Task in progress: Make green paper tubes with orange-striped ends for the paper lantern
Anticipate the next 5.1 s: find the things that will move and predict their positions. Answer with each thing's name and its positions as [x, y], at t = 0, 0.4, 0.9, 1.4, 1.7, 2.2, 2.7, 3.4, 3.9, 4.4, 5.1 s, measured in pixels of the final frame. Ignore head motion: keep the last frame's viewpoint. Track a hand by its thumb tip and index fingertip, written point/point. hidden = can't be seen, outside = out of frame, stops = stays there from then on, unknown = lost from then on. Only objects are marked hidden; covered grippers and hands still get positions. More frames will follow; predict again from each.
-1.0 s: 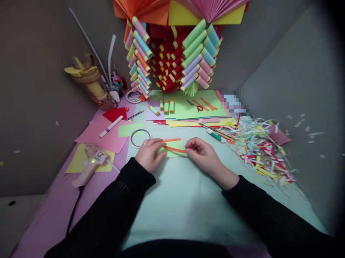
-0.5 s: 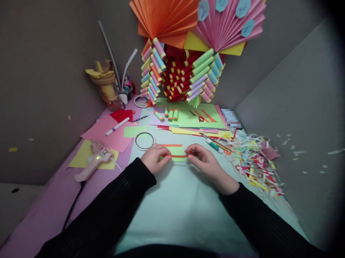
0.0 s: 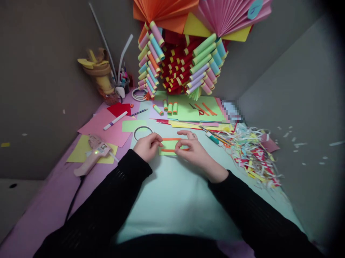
left hand: [157, 144]/[163, 142] [156, 147]/[160, 143] [154, 149]/[159, 143] [158, 150]/[159, 143] stops
right hand: [176, 150]/[177, 151] [173, 153]/[172, 154] [172, 153]/[172, 155] [173, 153]/[173, 155] [173, 153]/[173, 155] [173, 153]/[173, 155] [174, 152]/[174, 153] [186, 152]/[186, 152] [186, 152]/[187, 153] [186, 153]/[187, 154] [192, 156]/[181, 156]

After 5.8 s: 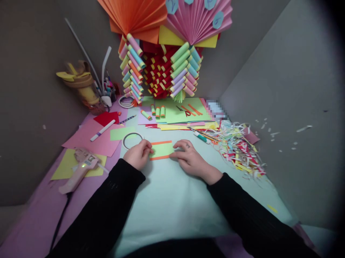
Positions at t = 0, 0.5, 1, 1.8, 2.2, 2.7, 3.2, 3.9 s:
left hand: [147, 149]/[150, 148] [149, 143]/[147, 142] [150, 145]/[144, 139] [138, 135]/[137, 137] [140, 136]/[132, 135] [136, 133]/[132, 136] [137, 137]/[128, 135] [139, 138]/[133, 137]
right hand: [180, 158]/[169, 157] [177, 156]/[164, 156] [178, 155]/[168, 155] [180, 157]/[172, 155] [181, 158]/[173, 159] [176, 161]/[165, 159] [167, 164]/[156, 161] [165, 168]/[154, 162]

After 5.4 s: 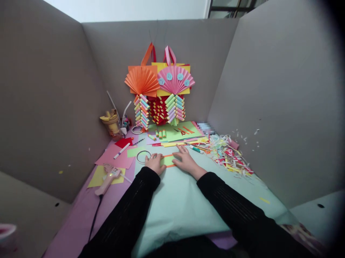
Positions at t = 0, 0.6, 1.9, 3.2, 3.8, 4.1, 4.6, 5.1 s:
green paper rectangle: [169, 161] [169, 161] [165, 145] [165, 153] [164, 150] [162, 148] [172, 149] [172, 150]
orange paper strip: [170, 166] [170, 166] [172, 146] [165, 151] hidden hidden hidden hidden
left hand: [164, 166]/[164, 157] [164, 166]/[164, 156] [166, 157]/[165, 158] [165, 159]/[166, 161] [166, 158]/[167, 158] [166, 157]/[167, 159] [169, 160]/[168, 157] [165, 157]/[167, 158]
right hand: [173, 161]/[172, 156] [173, 156]/[171, 153] [170, 156]/[173, 152] [170, 159]/[167, 160] stops

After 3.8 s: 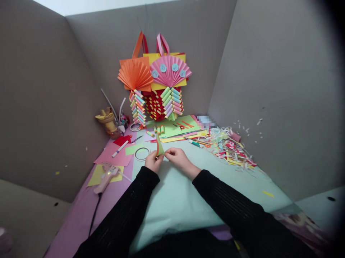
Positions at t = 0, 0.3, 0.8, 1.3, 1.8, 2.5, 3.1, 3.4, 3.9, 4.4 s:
green paper rectangle: [160, 147] [158, 145] [168, 145] [168, 146] [164, 146] [168, 151] [166, 154] [166, 151] [165, 150] [167, 154]
left hand: [163, 155]/[164, 154] [163, 154]/[164, 155] [166, 156]/[165, 153] [162, 154]/[164, 155] [162, 155]/[164, 155] [153, 149]/[154, 151] [157, 153]/[155, 155] [157, 154]/[156, 156] [155, 152]/[153, 154] [162, 158]/[156, 149]
right hand: [166, 155]/[165, 157] [167, 154]/[167, 156] [167, 153]/[166, 155] [167, 153]/[165, 155] [166, 153]/[164, 156] [181, 140]/[179, 139] [170, 153]/[173, 155] [174, 146]/[175, 147] [173, 146]/[177, 147] [174, 148]/[175, 142]

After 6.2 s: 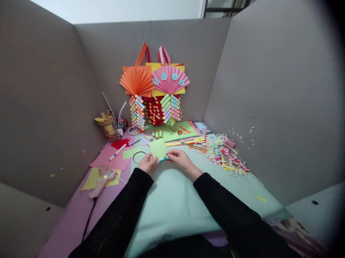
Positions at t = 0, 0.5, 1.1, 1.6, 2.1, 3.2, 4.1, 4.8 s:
green paper rectangle: [158, 149] [158, 150] [156, 148] [159, 150] [161, 149] [161, 149] [162, 149] [164, 154]

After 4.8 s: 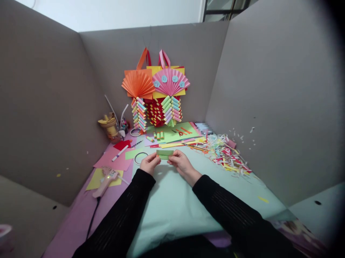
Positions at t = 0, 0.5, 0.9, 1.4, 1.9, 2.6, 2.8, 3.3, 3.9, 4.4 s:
right hand: [168, 157]/[174, 157] [168, 157]/[168, 154] [168, 159]/[169, 155] [168, 156]/[168, 154] [169, 156]/[173, 156] [167, 158]/[168, 156] [166, 159]/[168, 156] [168, 157]/[169, 157] [168, 155]/[168, 153] [167, 158]/[166, 154]

